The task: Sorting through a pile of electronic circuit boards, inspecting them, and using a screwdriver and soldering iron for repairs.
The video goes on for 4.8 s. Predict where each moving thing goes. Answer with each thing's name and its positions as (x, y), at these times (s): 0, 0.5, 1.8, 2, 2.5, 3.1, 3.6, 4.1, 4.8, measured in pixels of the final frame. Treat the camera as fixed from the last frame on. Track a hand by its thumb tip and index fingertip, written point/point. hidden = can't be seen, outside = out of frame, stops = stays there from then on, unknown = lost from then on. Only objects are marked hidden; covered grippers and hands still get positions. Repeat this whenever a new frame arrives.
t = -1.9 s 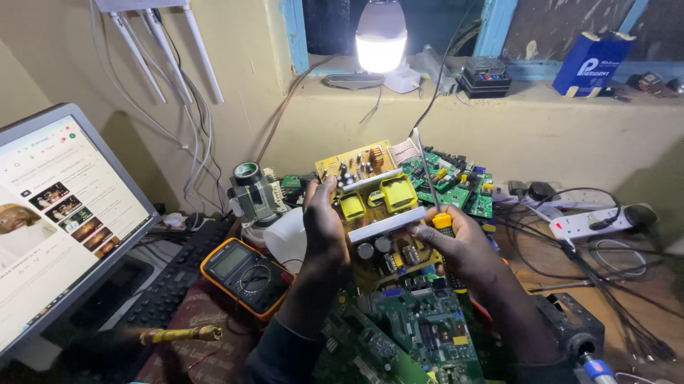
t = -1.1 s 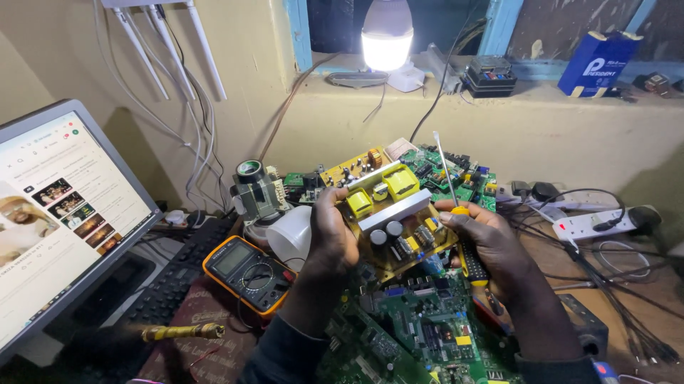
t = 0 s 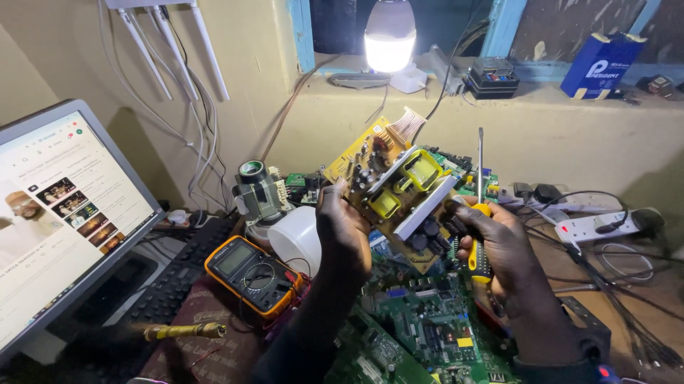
yellow power supply board: (401, 192) (400, 195) (640, 264) outside outside (668, 348) (674, 352) (665, 357) (650, 366)
yellow and black screwdriver: (481, 210) (483, 211) outside outside outside outside outside (582, 311) (459, 295)
left hand: (348, 174)/(354, 169) (346, 175)/(346, 169) (641, 270)/(625, 249) (637, 279)/(615, 254) (627, 288)/(608, 278) (620, 285)/(597, 282) (649, 293)/(625, 282) (538, 281)/(509, 283) (406, 296)/(407, 277)
right hand: (457, 209)/(457, 203) (459, 209)/(459, 205) outside outside outside outside outside (565, 329)/(570, 295) (443, 312)/(445, 291)

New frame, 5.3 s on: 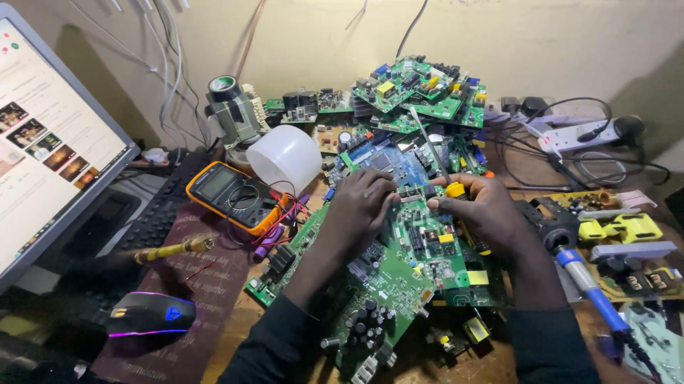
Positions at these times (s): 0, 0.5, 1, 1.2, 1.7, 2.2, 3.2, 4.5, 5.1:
yellow and black screwdriver: (454, 190) (488, 171) (505, 166) (511, 173) (512, 164) (534, 156) (493, 153) (471, 140) (505, 96)
green board with square yellow transformer: (415, 229) (429, 215) (433, 202) (437, 202) (439, 188) (458, 164) (394, 179) stops
left hand: (395, 196)/(396, 189) (419, 214)/(401, 159) (434, 222)/(439, 152) (433, 226)/(444, 175) (444, 204)/(433, 135) (459, 179)/(461, 100) (396, 177)/(368, 139) (395, 177)/(388, 157) (393, 179)/(390, 159)
right hand: (431, 206)/(431, 185) (454, 178)/(462, 158) (476, 163)/(487, 147) (474, 171)/(489, 152) (487, 148)/(486, 140) (526, 147)/(511, 153) (515, 165)/(541, 155) (496, 123)/(552, 120) (557, 73)/(603, 37)

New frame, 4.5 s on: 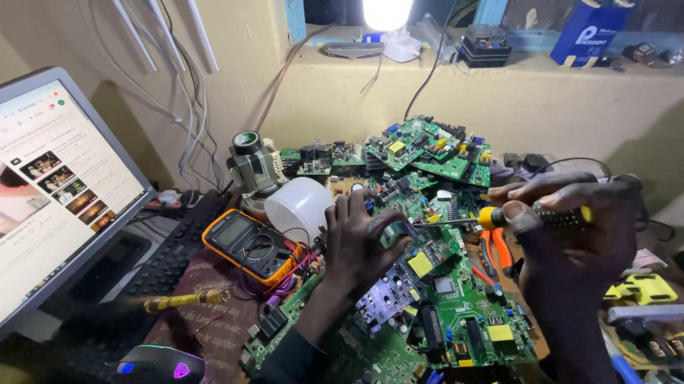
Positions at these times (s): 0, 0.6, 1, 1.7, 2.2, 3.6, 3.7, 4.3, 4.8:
yellow and black screwdriver: (487, 218) (514, 173) (454, 193) (450, 194) (458, 185) (432, 213) (431, 212) (530, 165) (485, 217)
green board with square yellow transformer: (404, 235) (403, 230) (406, 232) (406, 230) (411, 225) (374, 192) (372, 191) (427, 178) (421, 210)
left hand: (408, 236)/(401, 218) (406, 238)/(402, 218) (414, 241)/(402, 222) (419, 240)/(406, 219) (417, 233)/(404, 214) (388, 207)/(385, 208) (381, 205)/(387, 216) (410, 239)/(423, 208) (437, 263)/(423, 198)
right hand: (510, 203)/(563, 208) (560, 157)/(599, 132) (432, 193)/(432, 191) (427, 197)/(420, 198) (434, 186)/(426, 187) (408, 195)/(415, 196) (406, 193)/(413, 196) (503, 159)/(491, 148) (459, 166)/(455, 174)

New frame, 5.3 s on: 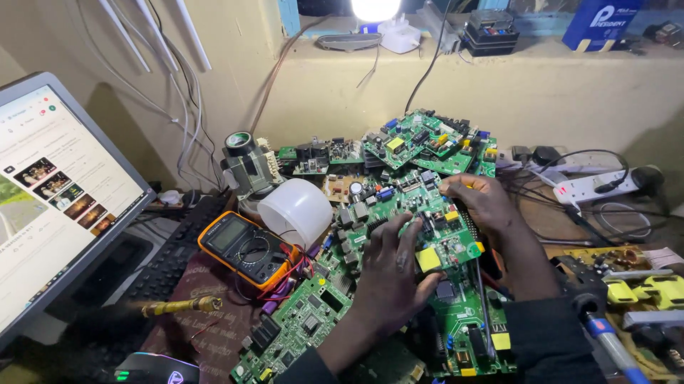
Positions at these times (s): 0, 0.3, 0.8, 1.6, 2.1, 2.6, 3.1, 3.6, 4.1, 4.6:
yellow and black screwdriver: (476, 240) (477, 245) (477, 249) (475, 250) (476, 250) (475, 248) (500, 202) (493, 183) (513, 188) (431, 290)
green board with square yellow transformer: (411, 224) (410, 223) (408, 226) (407, 225) (406, 225) (407, 222) (443, 139) (429, 130) (428, 137) (428, 137)
left hand: (443, 277)/(418, 221) (441, 273)/(424, 239) (440, 273)/(421, 231) (441, 273)/(414, 223) (440, 275)/(418, 229) (441, 273)/(420, 228) (390, 228)/(384, 207) (387, 240)/(387, 229) (377, 268)/(378, 249) (370, 266)/(373, 245)
right hand: (442, 186)/(438, 188) (441, 186)/(436, 186) (440, 186)/(434, 187) (437, 188)/(433, 189) (437, 188)/(435, 190) (435, 191)/(433, 194) (509, 122)/(516, 127) (481, 120)/(487, 122) (521, 106)/(531, 103) (385, 291)/(374, 287)

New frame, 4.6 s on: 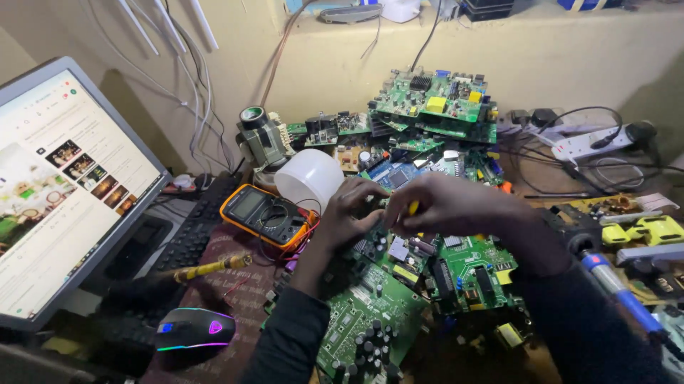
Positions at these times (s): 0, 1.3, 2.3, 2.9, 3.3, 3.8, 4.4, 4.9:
yellow and black screwdriver: (444, 221) (461, 272) (504, 249) (473, 256) (466, 261) stops
large green board with black capacitors: (358, 318) (378, 279) (427, 218) (408, 204) (401, 210) (399, 210) (404, 212) (405, 210)
left hand: (385, 216)/(388, 196) (283, 163)/(313, 156) (391, 208)/(385, 169) (379, 201)/(352, 156) stops
right hand: (403, 225)/(392, 224) (397, 237)/(398, 245) (474, 177)/(476, 187) (436, 190)/(435, 181) (427, 199)/(430, 187) (430, 200)/(430, 187) (431, 205)/(429, 187) (430, 202)/(423, 183)

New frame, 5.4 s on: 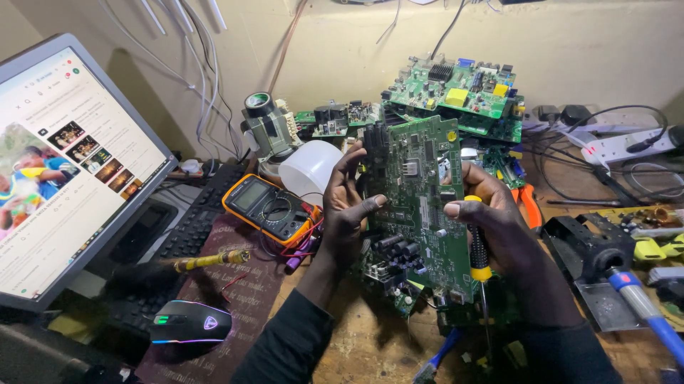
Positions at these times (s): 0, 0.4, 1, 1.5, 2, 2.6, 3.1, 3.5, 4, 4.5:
yellow and black screwdriver: (481, 273) (480, 276) (478, 284) (479, 288) (490, 270) (497, 160) (475, 162) (495, 196) (534, 202) (528, 164)
large green board with black capacitors: (417, 211) (418, 214) (417, 220) (418, 220) (415, 201) (484, 75) (449, 73) stops
green board with silver heatsink and narrow transformer: hidden hidden hidden hidden hidden (408, 250) (408, 249) (406, 268) (404, 246) (420, 223)
left hand: (389, 198)/(361, 151) (391, 200)/(363, 151) (393, 205)/(364, 153) (392, 206)/(365, 152) (386, 194)/(348, 147) (379, 192)/(379, 170) (399, 205)/(401, 184) (403, 211)/(399, 201) (382, 187)/(379, 182) (372, 187)/(366, 193)
right hand: (446, 208)/(437, 184) (444, 216)/(436, 184) (443, 226)/(438, 193) (445, 224)/(441, 194) (449, 186)/(443, 191) (515, 84)/(518, 92) (472, 80)/(478, 97) (457, 116)/(456, 110) (507, 105)/(490, 105) (583, 116)/(600, 112)

